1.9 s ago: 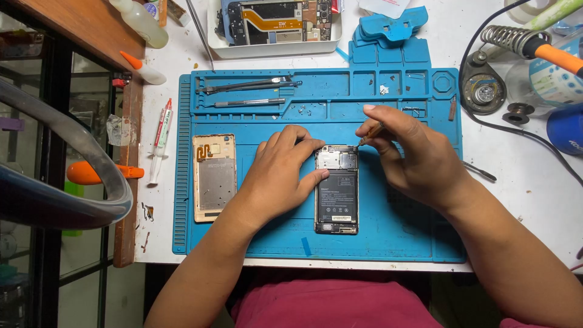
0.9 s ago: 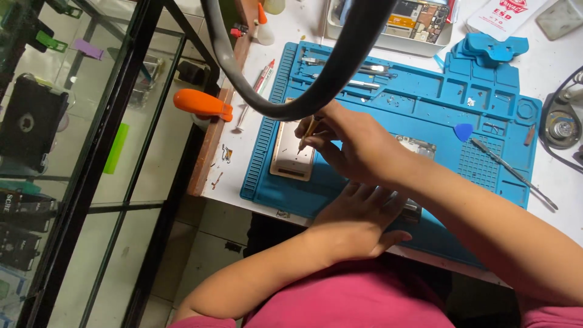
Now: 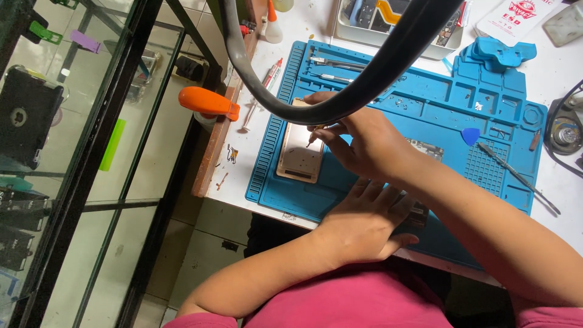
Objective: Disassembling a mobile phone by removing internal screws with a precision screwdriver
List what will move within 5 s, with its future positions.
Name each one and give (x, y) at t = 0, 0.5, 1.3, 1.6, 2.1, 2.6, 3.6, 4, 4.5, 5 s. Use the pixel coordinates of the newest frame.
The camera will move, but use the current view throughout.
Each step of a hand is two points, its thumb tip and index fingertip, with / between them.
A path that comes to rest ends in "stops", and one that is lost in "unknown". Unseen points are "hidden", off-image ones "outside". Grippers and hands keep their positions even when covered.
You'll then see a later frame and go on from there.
gold precision screwdriver: (318, 131) (401, 101) (493, 140) (479, 132) (465, 124) (463, 122) (462, 123) (463, 123) (465, 123) (473, 125)
left hand: (418, 240)/(415, 200) (416, 240)/(415, 193) (400, 164)/(404, 153) (400, 171)/(410, 153) (398, 177)/(415, 152) stops
right hand: (321, 131)/(304, 103) (391, 113)/(419, 49) (493, 146)/(533, 100) (479, 136)/(521, 95) (465, 128)/(503, 88) (463, 124)/(499, 87) (462, 122)/(491, 90) (463, 122)/(493, 89) (464, 123)/(497, 91) (465, 129)/(509, 90)

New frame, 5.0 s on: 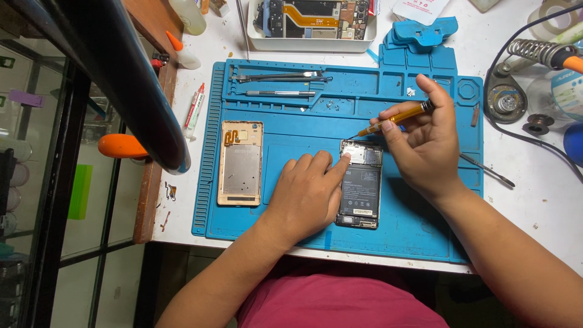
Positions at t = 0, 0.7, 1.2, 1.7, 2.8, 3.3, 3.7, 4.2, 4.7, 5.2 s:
gold precision screwdriver: (392, 121) (390, 118) (390, 118) (391, 119) (392, 123) (384, 127) (373, 126) (350, 123) stops
right hand: (386, 126)/(416, 80) (387, 121)/(414, 78) (386, 121)/(413, 78) (385, 122)/(414, 77) (385, 131)/(415, 86) (377, 136)/(404, 89) (375, 137)/(375, 93) (347, 127)/(331, 95) (353, 132)/(329, 104) (352, 129)/(334, 103)

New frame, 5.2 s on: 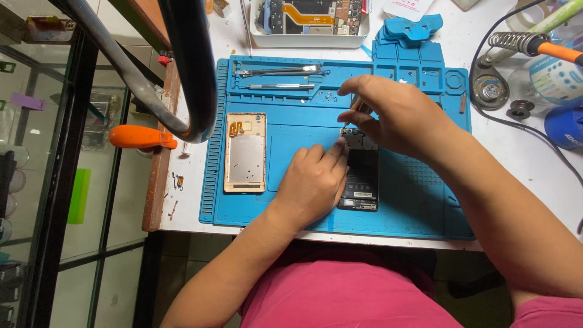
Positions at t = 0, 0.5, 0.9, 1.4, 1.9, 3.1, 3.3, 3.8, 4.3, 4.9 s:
gold precision screwdriver: (354, 107) (356, 109) (355, 109) (354, 108) (295, 143) (388, 118) (415, 123) (413, 128) (412, 127) (420, 122)
left hand: (344, 167)/(347, 150) (346, 167)/(349, 150) (345, 167)/(347, 151) (345, 167)/(348, 152) (351, 189)/(347, 159) (355, 193)/(346, 159) (362, 196)/(358, 158) (368, 204)/(367, 164) stops
right hand: (354, 114)/(338, 89) (357, 117)/(336, 87) (358, 118)/(342, 94) (356, 120)/(340, 91) (288, 161)/(281, 118) (376, 130)/(397, 84) (404, 130)/(425, 90) (404, 129)/(422, 98) (402, 128)/(421, 97) (410, 122)/(432, 94)

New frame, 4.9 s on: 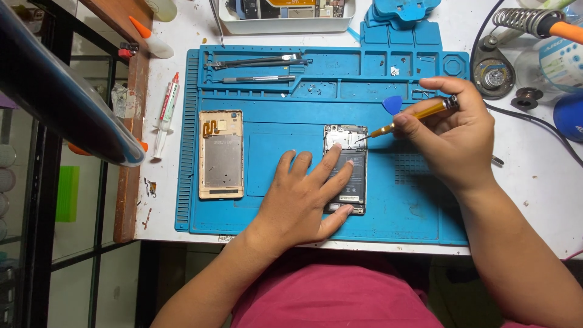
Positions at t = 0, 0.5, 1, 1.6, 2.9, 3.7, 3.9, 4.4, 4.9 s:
gold precision screwdriver: (408, 119) (411, 120) (418, 119) (395, 141) (409, 129) (399, 135) (400, 137) (397, 138) (395, 134)
left hand: (352, 210)/(350, 165) (353, 209)/(350, 163) (354, 207)/(346, 159) (345, 184)/(337, 165) (321, 164)/(320, 145) (345, 148)/(333, 143) (343, 147)/(335, 140) (338, 151)/(337, 139) (343, 151)/(339, 139)
right hand: (397, 119)/(422, 86) (401, 118)/(426, 86) (406, 117)/(432, 83) (386, 150)/(403, 111) (397, 137)/(426, 89) (388, 140)/(411, 117) (390, 141)/(410, 114) (385, 143)/(402, 117) (386, 138)/(405, 115)

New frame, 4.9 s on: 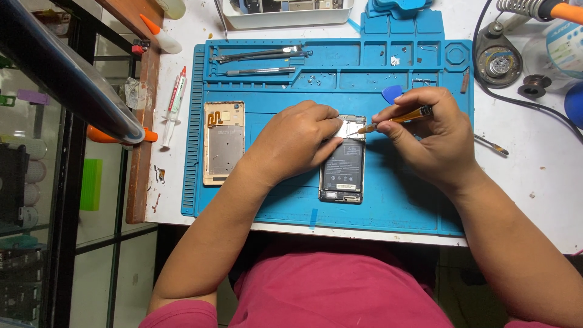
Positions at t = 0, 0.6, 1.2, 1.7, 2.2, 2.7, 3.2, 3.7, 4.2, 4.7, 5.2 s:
gold precision screwdriver: (390, 122) (395, 114) (383, 132) (379, 132) (373, 115) (373, 127) (376, 124) (377, 119) (378, 121) (379, 116) (396, 108)
left hand: (341, 140)/(337, 129) (334, 131)/(339, 126) (336, 134)/(341, 124) (337, 136)/(344, 121) (337, 137)/(344, 123) (336, 135)/(345, 122) (335, 136)/(344, 122) (334, 136)/(345, 121) (334, 135)/(343, 121) stops
right hand: (381, 126)/(399, 102) (388, 115)/(408, 91) (372, 138)/(394, 115) (367, 138)/(384, 108) (367, 115)/(369, 65) (366, 130)/(380, 90) (374, 125)/(392, 90) (388, 115)/(399, 81) (371, 124)/(390, 93) (372, 126)/(393, 83) (386, 116)/(413, 71)

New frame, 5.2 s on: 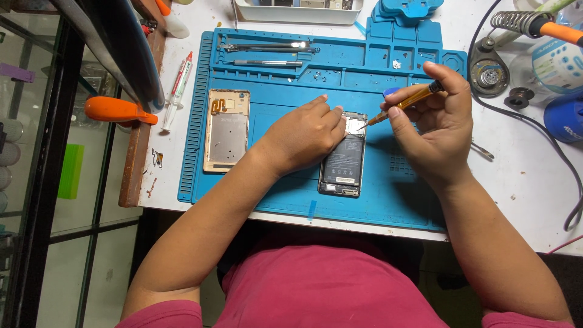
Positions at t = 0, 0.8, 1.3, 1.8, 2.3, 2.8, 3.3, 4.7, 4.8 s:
gold precision screwdriver: (403, 105) (397, 102) (394, 102) (393, 103) (378, 114) (367, 113) stops
left hand: (334, 128)/(344, 119) (336, 135)/(341, 131) (334, 134)/(341, 131) (336, 134)/(342, 129) (335, 136)/(345, 129) (334, 133)/(333, 140) (333, 134)/(339, 140) stops
right hand: (391, 112)/(422, 70) (387, 104)/(421, 61) (382, 106)/(415, 63) (379, 108)/(411, 65) (363, 125)/(387, 89) (369, 122)/(368, 85) (372, 122)/(376, 81) (365, 122)/(370, 82) (365, 119)/(375, 79)

